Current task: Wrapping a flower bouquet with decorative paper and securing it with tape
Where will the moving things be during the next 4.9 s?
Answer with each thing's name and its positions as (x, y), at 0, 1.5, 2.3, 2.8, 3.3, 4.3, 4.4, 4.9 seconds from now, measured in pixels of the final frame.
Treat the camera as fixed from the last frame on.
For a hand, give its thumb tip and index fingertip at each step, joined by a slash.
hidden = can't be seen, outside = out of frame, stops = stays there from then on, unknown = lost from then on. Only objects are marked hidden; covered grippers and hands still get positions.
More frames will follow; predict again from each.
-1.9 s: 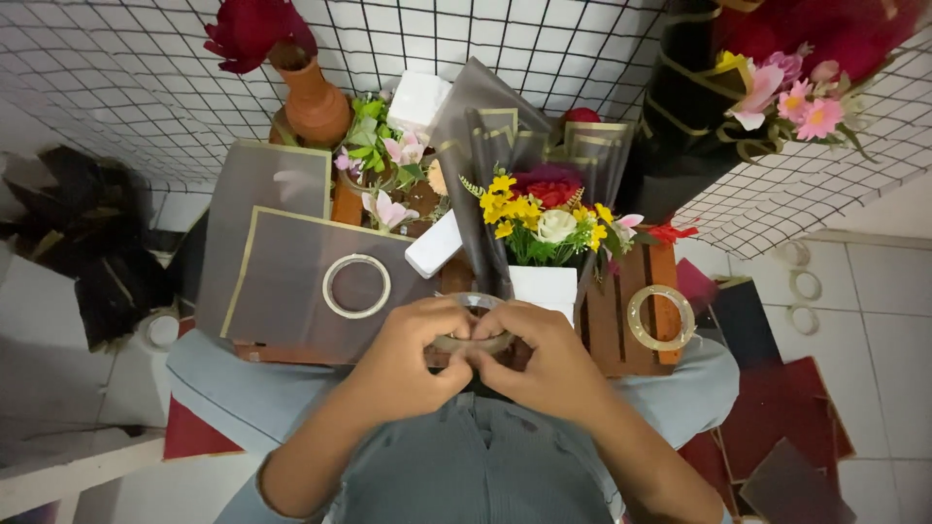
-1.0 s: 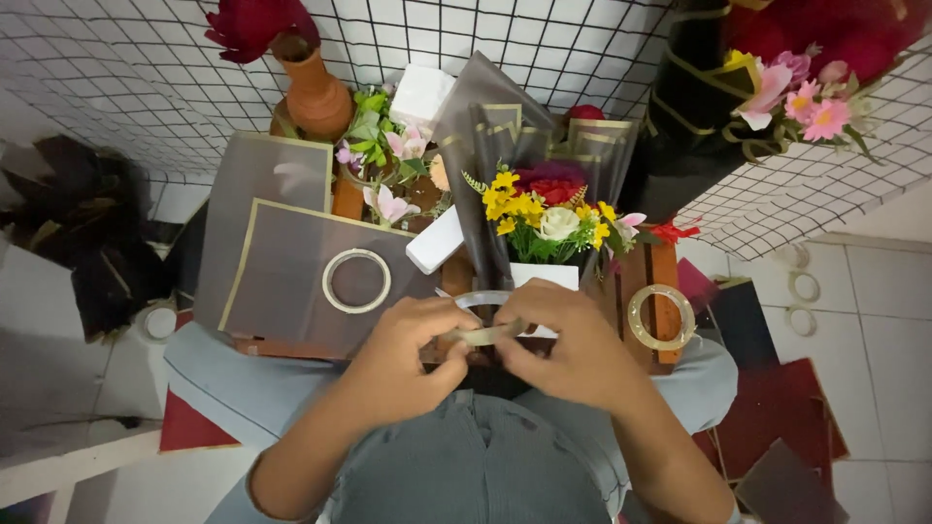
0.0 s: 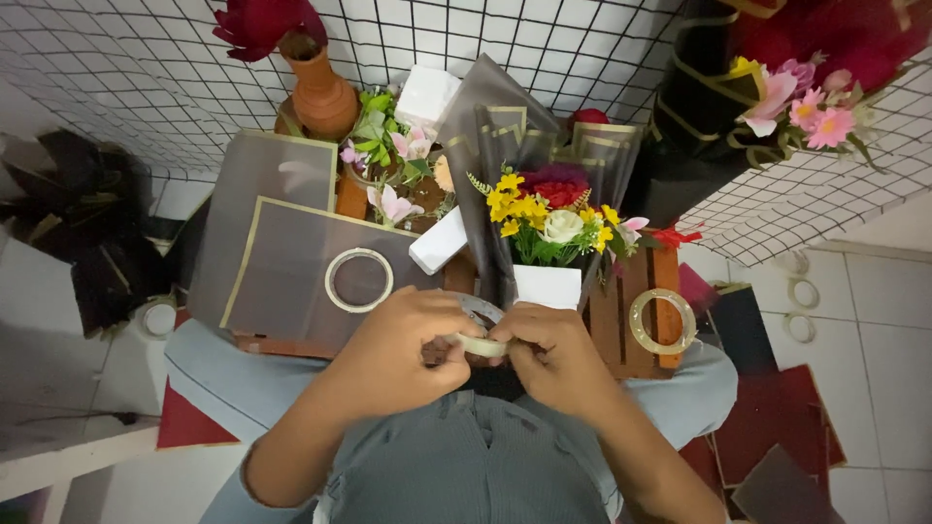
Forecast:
clear tape roll: (472, 326) (472, 315) (422, 302) (413, 312) (416, 323) (377, 315) (372, 319) (392, 316)
black-handled scissors: hidden hidden (449, 306) (449, 306) (458, 310) (426, 330) stops
left hand: (453, 348)/(476, 357) (473, 327)/(477, 291) (409, 293)/(422, 287) (405, 300)/(410, 275) (409, 319)/(413, 267) (366, 306)/(355, 245) (361, 304)/(349, 242) (386, 306)/(382, 250)
right hand: (504, 337)/(483, 341) (488, 304)/(483, 303) (417, 335)/(434, 347) (413, 313)/(409, 330) (474, 349)/(471, 316) (440, 343)/(446, 339) (431, 338)/(438, 337) (448, 350)/(443, 339)

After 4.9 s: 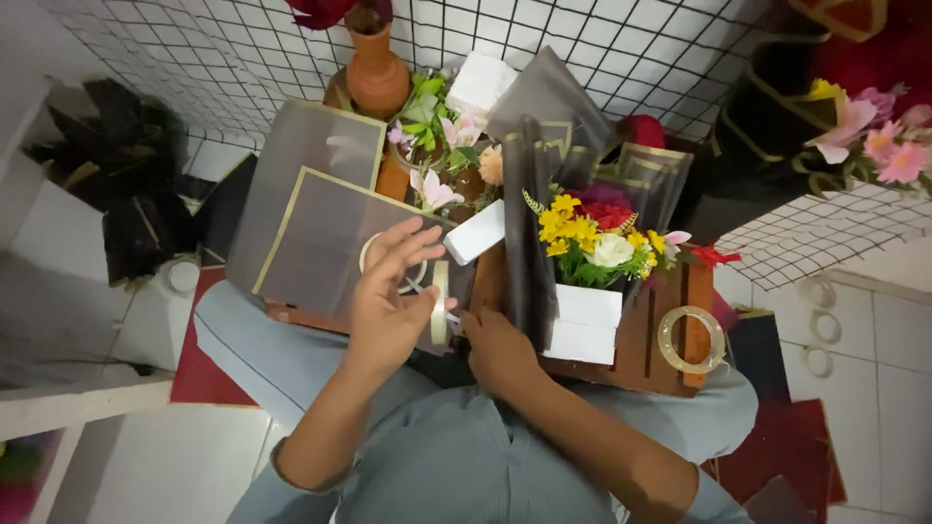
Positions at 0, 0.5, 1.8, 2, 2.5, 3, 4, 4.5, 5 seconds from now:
clear tape roll: (438, 303) (419, 296) (426, 299) (430, 305) (422, 290) (380, 302) (349, 292) (335, 287) (335, 287)
black-handled scissors: (451, 317) (455, 330) (492, 302) (491, 303) (489, 298) (429, 300) stops
left hand: (432, 292)/(436, 236) (409, 298)/(417, 233) (420, 300)/(452, 242) (427, 304)/(467, 258) (415, 311)/(450, 238) (377, 295)/(375, 210) (367, 274)/(368, 208) (525, 312)/(500, 283) (524, 307)/(524, 291)
right hand: (475, 342)/(471, 330) (468, 366)/(468, 345) (530, 342)/(500, 301) (529, 337)/(495, 300) (521, 331)/(495, 298) (440, 322)/(440, 316) (561, 307)/(563, 293) (611, 318)/(679, 302) (594, 301)/(658, 291)

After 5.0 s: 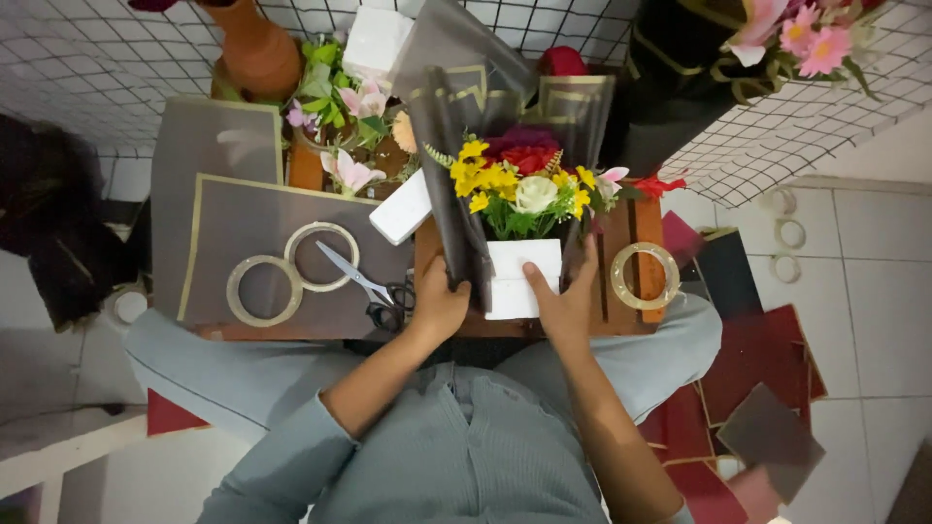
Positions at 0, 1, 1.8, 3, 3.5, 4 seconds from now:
flower bouquet with foam base and gray wrap: (520, 186) (510, 174) (518, 156) (478, 116) (474, 110) (462, 102)
left hand: (464, 277)/(464, 259) (487, 279)/(441, 242) (476, 287)/(443, 221) (446, 255)/(377, 207) (452, 251)/(404, 223) (426, 247)/(393, 216)
right hand: (527, 259)/(596, 235) (505, 260)/(593, 228) (511, 264)/(607, 221) (400, 233)/(443, 242) (410, 223)/(447, 237) (425, 219)/(443, 227)

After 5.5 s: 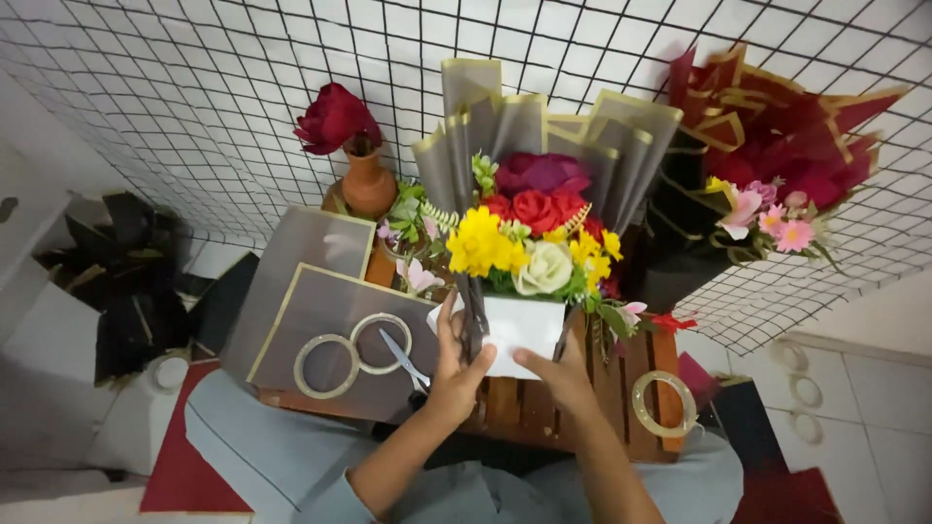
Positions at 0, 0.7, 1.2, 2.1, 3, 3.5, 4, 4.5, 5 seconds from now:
clear tape roll: (325, 365) (325, 365) (325, 365) (325, 365) (325, 365) (325, 365) (369, 351) (393, 338) (392, 344)
white tape roll: (380, 344) (380, 344) (380, 344) (380, 344) (380, 344) (380, 344) (398, 334) (392, 327) (393, 326)
black-handled scissors: (415, 374) (415, 374) (415, 374) (415, 374) (415, 374) (415, 374) (456, 366) hidden hidden
flower bouquet with foam base and gray wrap: (532, 245) (510, 291) (518, 297) (525, 308) (548, 302) stops
gray gold-edged wrapping sheet: (349, 342) (349, 342) (349, 342) (349, 342) (345, 339) (349, 329) (338, 322) (316, 318) (216, 262)
gray gold-edged wrapping sheet: (315, 250) (315, 250) (315, 250) (315, 250) (315, 250) (315, 250) (306, 249) (241, 290) (241, 290)
left hand: (496, 345)/(455, 296) (397, 302)/(399, 289) (454, 228)/(441, 141) (420, 203)/(417, 146) (264, 370)/(246, 362) (268, 349)/(261, 352) (298, 348)/(303, 352) (252, 316)/(252, 314) (151, 298)/(150, 290)
right hand: (509, 357)/(531, 318) (503, 388)/(533, 346) (507, 390)/(544, 355) (515, 403)/(554, 360) (486, 376)/(493, 352) (365, 389)/(357, 383) (381, 382)/(390, 376) (399, 372)/(407, 367) (400, 376)/(405, 366)

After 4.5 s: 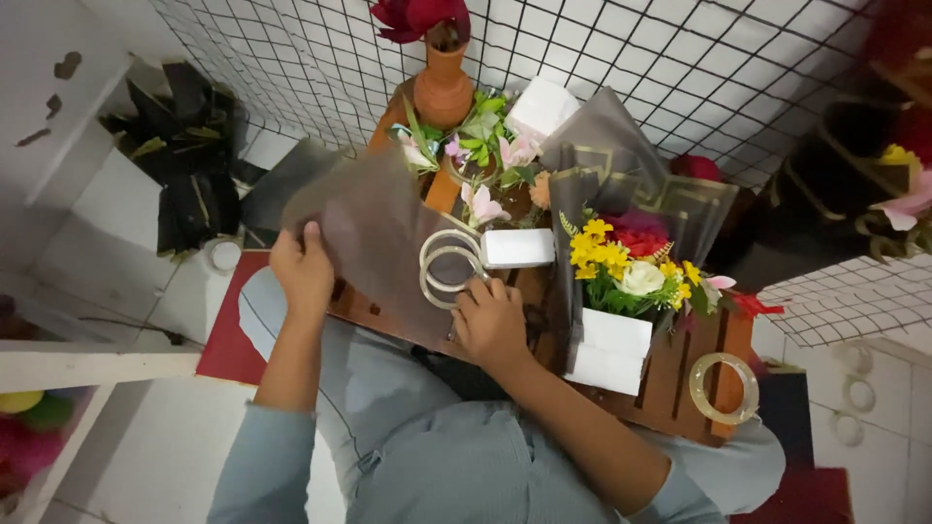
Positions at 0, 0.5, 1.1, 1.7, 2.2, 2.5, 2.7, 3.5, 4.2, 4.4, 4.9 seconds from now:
gray gold-edged wrapping sheet: (376, 240) (275, 164) (419, 250) (446, 264) (444, 257) (472, 260) (492, 268) (428, 277) (420, 266) stops
left hand: (310, 226)/(310, 223) (212, 193)/(211, 184) (364, 219)/(354, 222) (444, 296)/(448, 275) (446, 288)/(443, 281) (455, 297)/(453, 277) (456, 305)/(453, 281) (412, 300)/(391, 286) (417, 295)/(406, 284) (416, 296)/(401, 280) (402, 289)/(390, 274)
right hand: (452, 310)/(461, 306) (453, 314)/(459, 305) (510, 278)/(517, 274) (489, 332)/(468, 294) (469, 360)/(467, 293) (498, 312)/(532, 259) (497, 292)/(512, 267) (502, 310)/(512, 279) (438, 384)/(422, 317) (464, 361)/(426, 319) (477, 346)/(440, 315)

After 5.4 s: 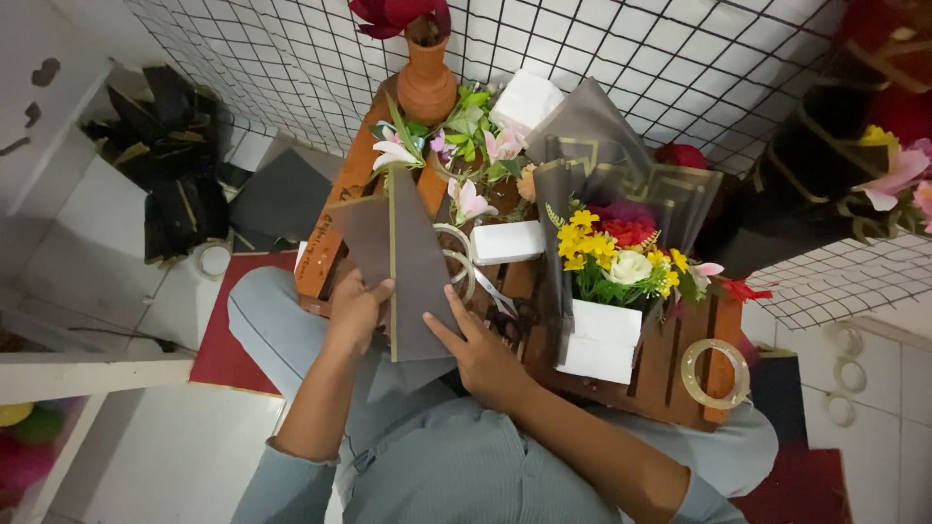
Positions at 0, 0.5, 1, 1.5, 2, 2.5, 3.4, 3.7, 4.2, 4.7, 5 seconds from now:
clear tape roll: (449, 278) (449, 278) (449, 278) (431, 277) (459, 234) (450, 253) (416, 304) (417, 305) (411, 294) (491, 304) (517, 320)
white tape roll: (443, 255) (443, 255) (443, 255) (443, 255) (443, 255) (434, 255) (402, 310) stops
gray gold-edged wrapping sheet: (400, 266) (399, 268) (340, 254) (352, 267) (355, 274) (360, 273) (361, 268) (364, 266) stops
left hand: (396, 276)/(380, 263) (415, 271)/(363, 263) (351, 278)/(334, 265) (361, 284)/(349, 287) (364, 289)/(334, 286) (368, 291)/(341, 282) (360, 272)/(323, 252) (333, 266)/(286, 220) (377, 276)/(375, 247) (491, 323)/(487, 313) (507, 335)/(490, 335)
right hand: (465, 341)/(427, 315) (462, 348)/(423, 321) (485, 316)/(462, 296) (445, 305)/(440, 304) (441, 267)/(442, 265) (434, 277)/(437, 289) (421, 328)/(424, 334) (421, 329)/(424, 335) (420, 326)/(422, 329) (503, 328)/(499, 307) (529, 337)/(527, 337)

